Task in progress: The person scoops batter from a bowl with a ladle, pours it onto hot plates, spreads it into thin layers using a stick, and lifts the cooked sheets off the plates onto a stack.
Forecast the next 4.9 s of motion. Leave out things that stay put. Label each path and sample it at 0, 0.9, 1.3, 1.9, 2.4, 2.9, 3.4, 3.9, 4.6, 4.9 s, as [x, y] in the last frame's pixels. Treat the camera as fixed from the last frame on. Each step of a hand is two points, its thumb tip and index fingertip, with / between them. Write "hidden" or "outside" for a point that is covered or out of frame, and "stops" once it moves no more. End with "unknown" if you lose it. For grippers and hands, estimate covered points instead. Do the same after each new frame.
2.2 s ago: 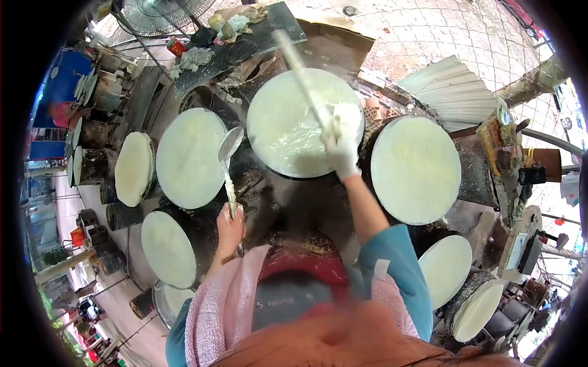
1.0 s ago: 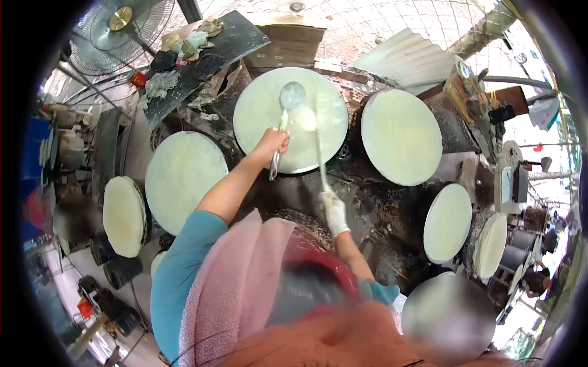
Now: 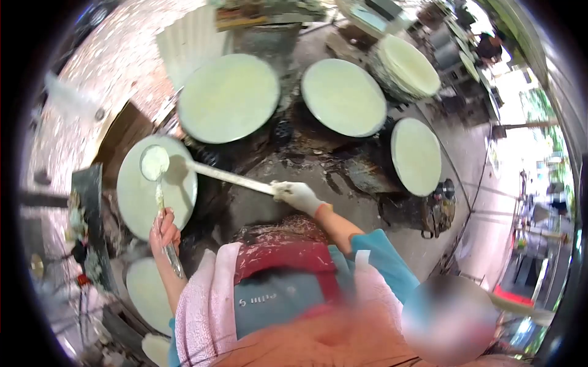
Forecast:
metal ladle: [160, 197] [336, 78] [327, 73] [339, 133] [348, 221] [335, 357] [336, 352] [351, 339] outside outside
long flat batter-coated stick: [234, 179] [443, 102] [444, 64] [459, 68] [439, 61] outside outside [354, 328] [376, 333] [372, 282]
thin round pale cooked sheet: [416, 156] [442, 146] [471, 106] [414, 58] [402, 62] stops
left hand: [157, 213]/[168, 210] [326, 81]/[334, 88] [321, 78]/[329, 85] [339, 148]/[348, 142] [355, 235]/[363, 228] [355, 350]/[357, 345] [346, 352]/[347, 350] [354, 337]/[358, 333] outside outside
right hand: [278, 194]/[279, 184] [449, 142]/[455, 136] [474, 90]/[472, 79] [442, 73]/[444, 72] [435, 79]/[435, 76] [419, 366]/outside [346, 363]/[332, 364] [379, 314]/[370, 311] [407, 304]/[397, 306] [402, 275]/[394, 270]

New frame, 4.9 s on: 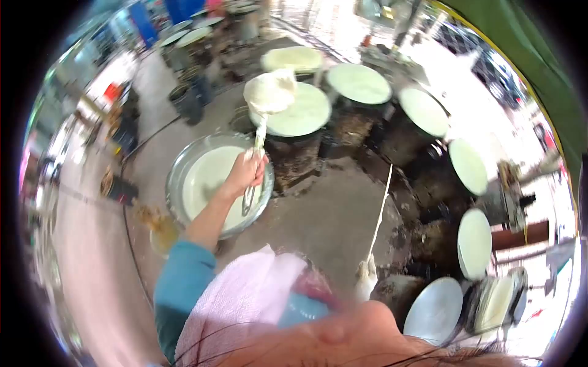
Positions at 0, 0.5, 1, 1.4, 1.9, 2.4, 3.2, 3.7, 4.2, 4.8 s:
metal ladle: [260, 136] [430, 264] [446, 337] [466, 311] [472, 284] [472, 269] [457, 269] [457, 272] [444, 280] [465, 244]
long flat batter-coated stick: [380, 216] [406, 334] [426, 351] [436, 337] [435, 338] [439, 335] [445, 320] [441, 317] [435, 318] [443, 283]
left hand: [261, 150]/[266, 161] [426, 260]/[419, 269] [443, 338]/[438, 339] [457, 313]/[459, 309] [465, 283]/[463, 281] [463, 273]/[461, 272] [448, 274]/[446, 273] [450, 274]/[448, 269] [438, 274]/[437, 270] [457, 244]/[456, 243]
right hand: [362, 264]/[370, 255] [370, 340]/[375, 341] [400, 354]/[400, 358] [420, 334]/[421, 334] [419, 337]/[418, 339] [418, 340]/[419, 339] [422, 343]/[420, 340] [424, 345]/[424, 341] [419, 347]/[417, 342] [432, 280]/[430, 277]

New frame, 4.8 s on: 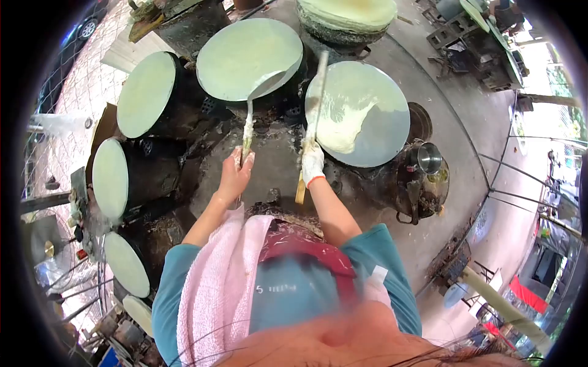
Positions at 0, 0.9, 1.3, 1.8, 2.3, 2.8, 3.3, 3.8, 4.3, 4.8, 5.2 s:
metal ladle: [248, 133] [288, 170] [304, 168] [306, 169] [366, 123] [373, 122] [359, 130] [260, 149] [126, 161] [110, 134] [100, 100]
long flat batter-coated stick: [313, 119] [346, 143] [361, 143] [379, 81] [412, 158] [385, 141] [396, 149] [363, 158] [264, 128] [177, 85] [175, 55]
thin round pale cooked sheet: [249, 59] [249, 59] [249, 59] [249, 59] [249, 59] [249, 59] [249, 59] [249, 59] [234, 58] [213, 54] [227, 49]
left hand: [252, 155]/[251, 156] [296, 191]/[294, 197] [311, 190]/[308, 197] [314, 193]/[312, 200] [367, 138]/[364, 144] [376, 130]/[375, 133] [361, 132]/[364, 136] [259, 149]/[270, 155] [127, 163]/[135, 164] [109, 139]/[115, 137] [99, 105]/[105, 108]
right hand: [310, 142]/[305, 145] [374, 184]/[375, 184] [386, 181]/[387, 173] [402, 131]/[406, 122] [408, 183]/[404, 180] [378, 181]/[371, 180] [394, 182]/[390, 180] [372, 192]/[376, 181] [292, 172]/[299, 157] [188, 107]/[201, 91] [196, 64]/[200, 47]

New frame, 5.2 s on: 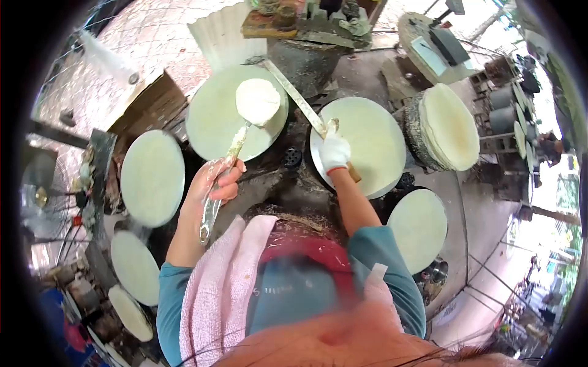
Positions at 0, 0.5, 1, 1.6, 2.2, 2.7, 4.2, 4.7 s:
metal ladle: [234, 149] [287, 108] [393, 127] [384, 147] [323, 110] [297, 125] [297, 142] [312, 176]
long flat batter-coated stick: [305, 108] [486, 77] [501, 157] [425, 160] [388, 161] [370, 148] [360, 155] [366, 176]
thin round pale cooked sheet: [363, 147] [448, 103] [452, 128] stops
left hand: [230, 157]/[241, 168] [281, 116]/[288, 128] [389, 136]/[390, 148] [378, 161]/[371, 153] [322, 132]/[319, 131] [296, 144]/[296, 145] [300, 159]/[291, 160] [299, 196]/[295, 194]
right hand: [326, 140]/[337, 122] [477, 83]/[480, 76] [475, 156]/[480, 156] [417, 194]/[422, 187] [377, 183]/[374, 182] [374, 179]/[371, 174] [395, 182]/[390, 174] [396, 202]/[393, 202]

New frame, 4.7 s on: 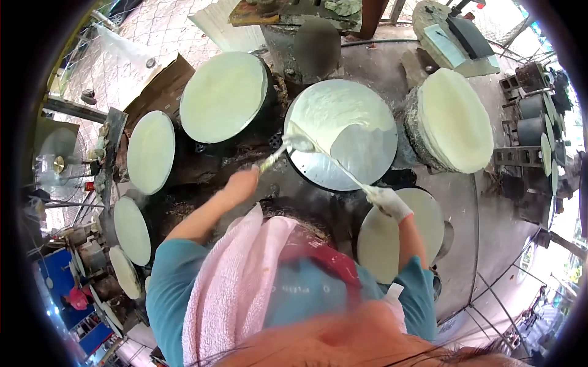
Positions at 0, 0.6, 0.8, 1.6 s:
metal ladle: [273, 158] [215, 138] [212, 146] [245, 170]
long flat batter-coated stick: [335, 163] [297, 142] [333, 164] [374, 167]
left hand: [256, 177]/[253, 174] [211, 157]/[212, 154] [209, 165]/[210, 165] [248, 194]/[248, 199]
right hand: [368, 197]/[367, 197] [289, 160]/[284, 163] [312, 179]/[307, 183] [365, 194]/[368, 196]

